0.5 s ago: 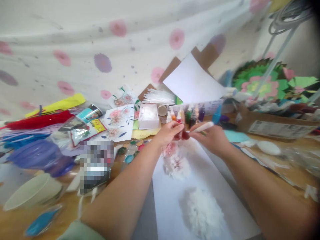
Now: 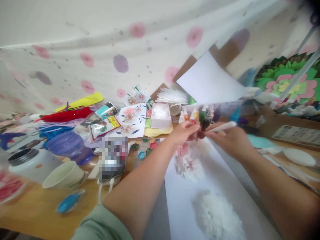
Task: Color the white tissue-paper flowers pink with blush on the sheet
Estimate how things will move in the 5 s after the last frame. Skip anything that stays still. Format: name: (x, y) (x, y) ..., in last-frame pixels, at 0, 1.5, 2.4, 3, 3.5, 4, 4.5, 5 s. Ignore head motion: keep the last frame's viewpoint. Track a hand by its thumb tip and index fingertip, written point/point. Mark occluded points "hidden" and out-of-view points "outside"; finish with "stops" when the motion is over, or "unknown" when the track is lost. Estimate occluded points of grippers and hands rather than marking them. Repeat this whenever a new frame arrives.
white-handled blush brush: (217, 129) (215, 127) (213, 127) (215, 127) (212, 129) stops

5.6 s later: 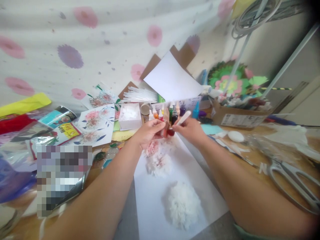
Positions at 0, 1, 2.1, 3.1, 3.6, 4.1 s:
white-handled blush brush: (180, 121) (175, 128) (178, 124) (178, 125) (178, 126) (177, 128)
right hand: (174, 127)/(174, 128) (170, 132)/(170, 134) (170, 129)/(170, 130) (171, 131)/(171, 132) stops

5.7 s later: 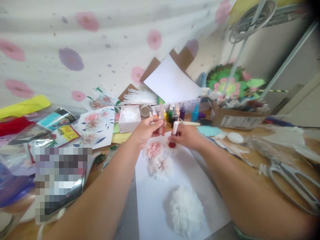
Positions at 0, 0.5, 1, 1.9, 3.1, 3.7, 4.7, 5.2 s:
white-handled blush brush: (174, 133) (182, 123) (182, 122) (177, 127) (175, 132) (181, 130) (175, 136) (178, 130)
clear blush compact: (162, 124) (167, 127) (167, 127) (169, 127) (167, 129) (169, 126) (159, 123) (160, 126)
left hand: (165, 120)/(163, 124) (170, 123)/(168, 126) (168, 122)/(166, 125) (171, 125)/(168, 127) (170, 125)/(167, 127) (170, 126)/(167, 126) (166, 136)/(167, 120) (166, 138)/(167, 124)
right hand: (172, 135)/(176, 137) (174, 126)/(175, 130) (174, 126)/(175, 130) (172, 132)/(173, 134) (172, 136)/(174, 140) (176, 136)/(173, 135) (172, 141)/(176, 142) (173, 136)/(176, 138)

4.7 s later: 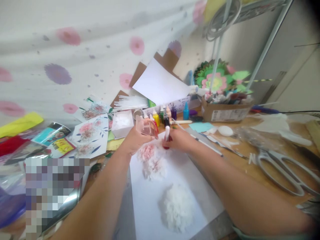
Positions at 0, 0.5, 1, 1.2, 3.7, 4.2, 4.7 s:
white-handled blush brush: (166, 137) (169, 130) (169, 128) (168, 129) (171, 125) stops
clear blush compact: (147, 127) (149, 130) (154, 132) (155, 133) hidden (156, 132) (154, 131)
left hand: (156, 138)/(155, 123) (156, 140)/(157, 126) (159, 144)/(160, 127) (161, 144)/(161, 127) unknown
right hand: (165, 142)/(168, 143) (164, 137)/(168, 138) (163, 132)/(165, 135) (163, 132)/(165, 134) (165, 130)/(166, 132) (165, 131)/(166, 133) (168, 131)/(171, 134)

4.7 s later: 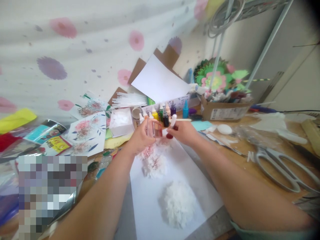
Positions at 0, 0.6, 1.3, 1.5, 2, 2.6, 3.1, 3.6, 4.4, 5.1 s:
white-handled blush brush: (172, 125) (169, 125) (173, 121) (171, 125) (169, 126) (172, 123) (172, 124) (169, 125) (164, 133) (160, 141)
left hand: (159, 140)/(159, 122) (161, 142)/(160, 124) (161, 143)/(162, 125) (161, 146)/(164, 128) (160, 147)/(164, 129) (158, 146)/(162, 128) (155, 142)/(156, 125) unknown
right hand: (169, 130)/(171, 132) (167, 128)/(166, 130) (167, 126)/(167, 128) (166, 129)/(168, 131) (166, 130)/(167, 133) (165, 129)/(166, 132) (167, 132)/(168, 134) (165, 131)/(166, 134) (160, 140)/(161, 141) (159, 144)/(160, 145)

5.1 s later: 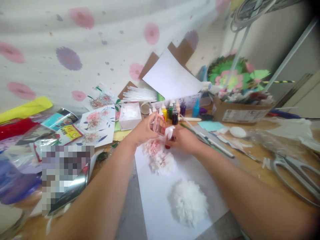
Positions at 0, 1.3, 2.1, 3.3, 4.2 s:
white-handled blush brush: (169, 137) (177, 127) (183, 120) (183, 122) (182, 125)
clear blush compact: (159, 125) (164, 127) hidden (170, 128) (170, 127)
left hand: (160, 136)/(164, 120) (164, 138)/(170, 123) unknown
right hand: (167, 140)/(169, 142) (175, 132)/(177, 135) (176, 127)/(176, 129) (178, 125)/(178, 127) (178, 127)/(179, 129)

